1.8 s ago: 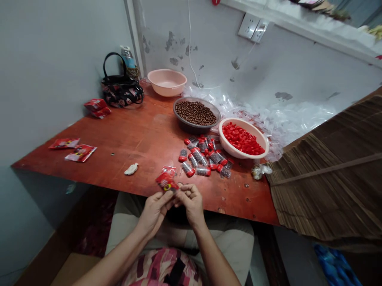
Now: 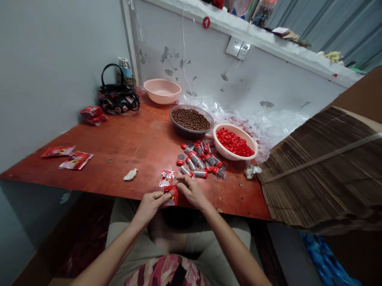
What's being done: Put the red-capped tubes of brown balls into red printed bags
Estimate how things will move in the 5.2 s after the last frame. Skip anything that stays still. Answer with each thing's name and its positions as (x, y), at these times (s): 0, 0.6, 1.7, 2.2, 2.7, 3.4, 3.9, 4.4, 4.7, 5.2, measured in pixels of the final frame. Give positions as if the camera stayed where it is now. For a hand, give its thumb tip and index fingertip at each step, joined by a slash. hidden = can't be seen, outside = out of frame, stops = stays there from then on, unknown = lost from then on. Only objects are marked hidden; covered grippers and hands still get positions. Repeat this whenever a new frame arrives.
red-capped tube of brown balls: (186, 171) (188, 172) (185, 194) (187, 191) (183, 187) hidden hidden hidden hidden hidden
red printed bag: (171, 195) (163, 182) (181, 179) (185, 179) (180, 182) hidden hidden hidden hidden hidden
red printed bag: hidden hidden hidden hidden hidden (168, 177) (173, 176) (158, 182) (157, 184) (153, 178)
right hand: (179, 184)/(176, 179) (188, 179)/(185, 178) (185, 200)/(182, 205) (187, 196)/(184, 202) (187, 192)/(187, 194) (181, 192)/(179, 197) (179, 181)/(182, 174) (172, 178)/(176, 171) (180, 167)/(179, 161) (179, 164)/(178, 163)

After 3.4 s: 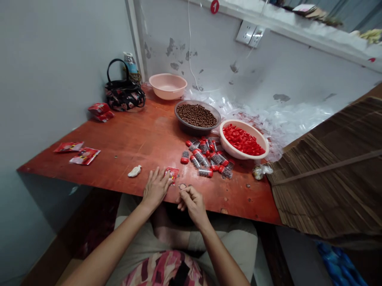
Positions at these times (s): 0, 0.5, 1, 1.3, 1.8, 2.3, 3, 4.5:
red-capped tube of brown balls: (185, 157) (185, 157) (185, 157) (185, 157) (183, 158) (179, 187) (185, 184) (185, 188)
red printed bag: (171, 175) (176, 175) (161, 180) (159, 182) (156, 175) (173, 175) (179, 173) (183, 177)
left hand: (173, 183)/(173, 174) (173, 186)/(176, 178) (161, 183)/(164, 184) (158, 184)/(158, 188) (154, 177)/(155, 176) (171, 173)/(172, 174) (183, 178)/(184, 181) (185, 185)/(189, 188)
right hand: (183, 191)/(181, 197) (182, 180)/(185, 172) (175, 176)/(180, 169) (184, 165)/(182, 159) (183, 162)/(182, 160) (181, 190)/(180, 188) (185, 190)/(189, 181) (187, 191)/(192, 182)

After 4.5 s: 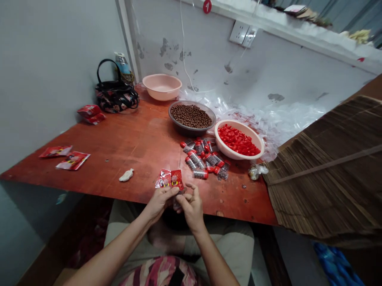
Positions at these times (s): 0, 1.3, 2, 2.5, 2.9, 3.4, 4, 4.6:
red-capped tube of brown balls: (178, 191) (171, 195) (170, 193) (118, 220) hidden hidden hidden hidden
red printed bag: (177, 180) (167, 181) (168, 186) (112, 218) hidden hidden hidden hidden
red printed bag: hidden hidden hidden (165, 185) (165, 185) (170, 184) (176, 195) (170, 184)
left hand: (178, 189)/(183, 192) (169, 188)/(174, 194) (174, 196)/(175, 196) (110, 223)/(127, 218) (160, 198)/(159, 186) (166, 192)/(170, 183) (174, 197)/(171, 203) (169, 182)/(169, 181)
right hand: (181, 195)/(185, 185) (177, 201)/(180, 195) (176, 202)/(180, 199) (146, 217)/(152, 206) (173, 200)/(172, 203) (177, 186)/(180, 178) (193, 171)/(196, 170) (201, 170)/(209, 167)

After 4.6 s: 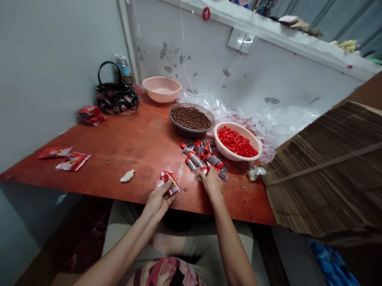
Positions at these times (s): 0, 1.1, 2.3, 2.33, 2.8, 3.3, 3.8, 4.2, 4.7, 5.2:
red-capped tube of brown balls: (203, 171) (186, 190) (183, 192) (183, 192) (184, 198) (181, 194) (102, 230) hidden hidden hidden
red printed bag: (171, 185) (180, 178) (179, 180) (177, 180) (181, 181) (178, 187) (102, 226) hidden hidden hidden
red printed bag: hidden hidden hidden hidden hidden hidden (165, 182) (165, 179) (179, 183) (154, 187)
left hand: (170, 183)/(170, 182) (180, 181)/(181, 182) (183, 188)/(185, 191) (182, 189)/(184, 191) (185, 190)/(186, 198) (181, 196)/(183, 200) (125, 222)/(134, 214) (166, 183)/(167, 177) (171, 195)/(174, 184) (156, 194)/(155, 193)
right hand: (201, 171)/(209, 169) (187, 197)/(186, 192) (186, 197)/(184, 196) (186, 197)/(184, 195) (189, 194)/(188, 196) (184, 201)/(185, 198) (173, 201)/(173, 202) (177, 203)/(175, 206) (178, 184)/(182, 176) (164, 180)/(167, 173)

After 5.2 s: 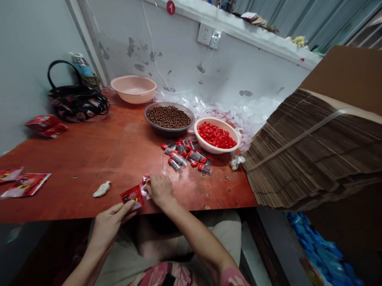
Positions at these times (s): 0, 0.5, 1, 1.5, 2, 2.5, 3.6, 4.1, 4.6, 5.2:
red-capped tube of brown balls: (205, 168) (203, 168) (173, 197) (173, 194) (173, 195) (172, 193) (169, 193) (79, 234) hidden hidden
red printed bag: (133, 196) (147, 189) (157, 183) (166, 180) (167, 182) (169, 182) (166, 187) (73, 235) hidden hidden
red printed bag: hidden hidden hidden hidden hidden hidden (152, 191) (152, 191) (153, 190) (162, 190)
left hand: (136, 203)/(135, 202) (148, 192)/(149, 192) (159, 186)/(159, 185) (168, 187)/(169, 189) (171, 190)/(172, 197) (173, 190)/(172, 198) (170, 196)/(172, 201) (92, 244)/(109, 231) (153, 194)/(157, 187) (163, 197)/(164, 196)
right hand: (145, 186)/(148, 178) (204, 172)/(205, 167) (176, 202)/(173, 199) (174, 200)/(172, 199) (176, 198)/(173, 199) (175, 196)/(171, 197) (175, 199)/(176, 198) (144, 214)/(148, 209) (163, 201)/(163, 205) (166, 189)/(168, 181)

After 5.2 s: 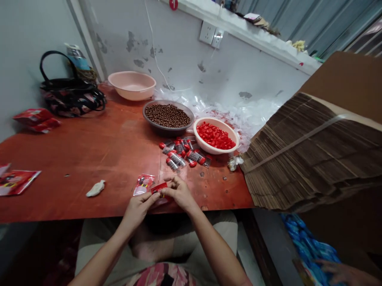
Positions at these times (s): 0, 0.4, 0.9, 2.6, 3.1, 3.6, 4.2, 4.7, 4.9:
red-capped tube of brown balls: (196, 157) (195, 156) (178, 198) hidden (194, 255) (188, 240) (167, 222) (171, 216) (180, 201)
red printed bag: (159, 191) (161, 195) (155, 189) hidden (196, 265) (184, 251) (163, 230) (163, 223) (160, 205)
left hand: (160, 198)/(161, 196) (161, 195)/(160, 200) (156, 185)/(156, 185) unknown
right hand: (164, 189)/(165, 181) (191, 156)/(193, 153) (179, 201)/(177, 198) unknown

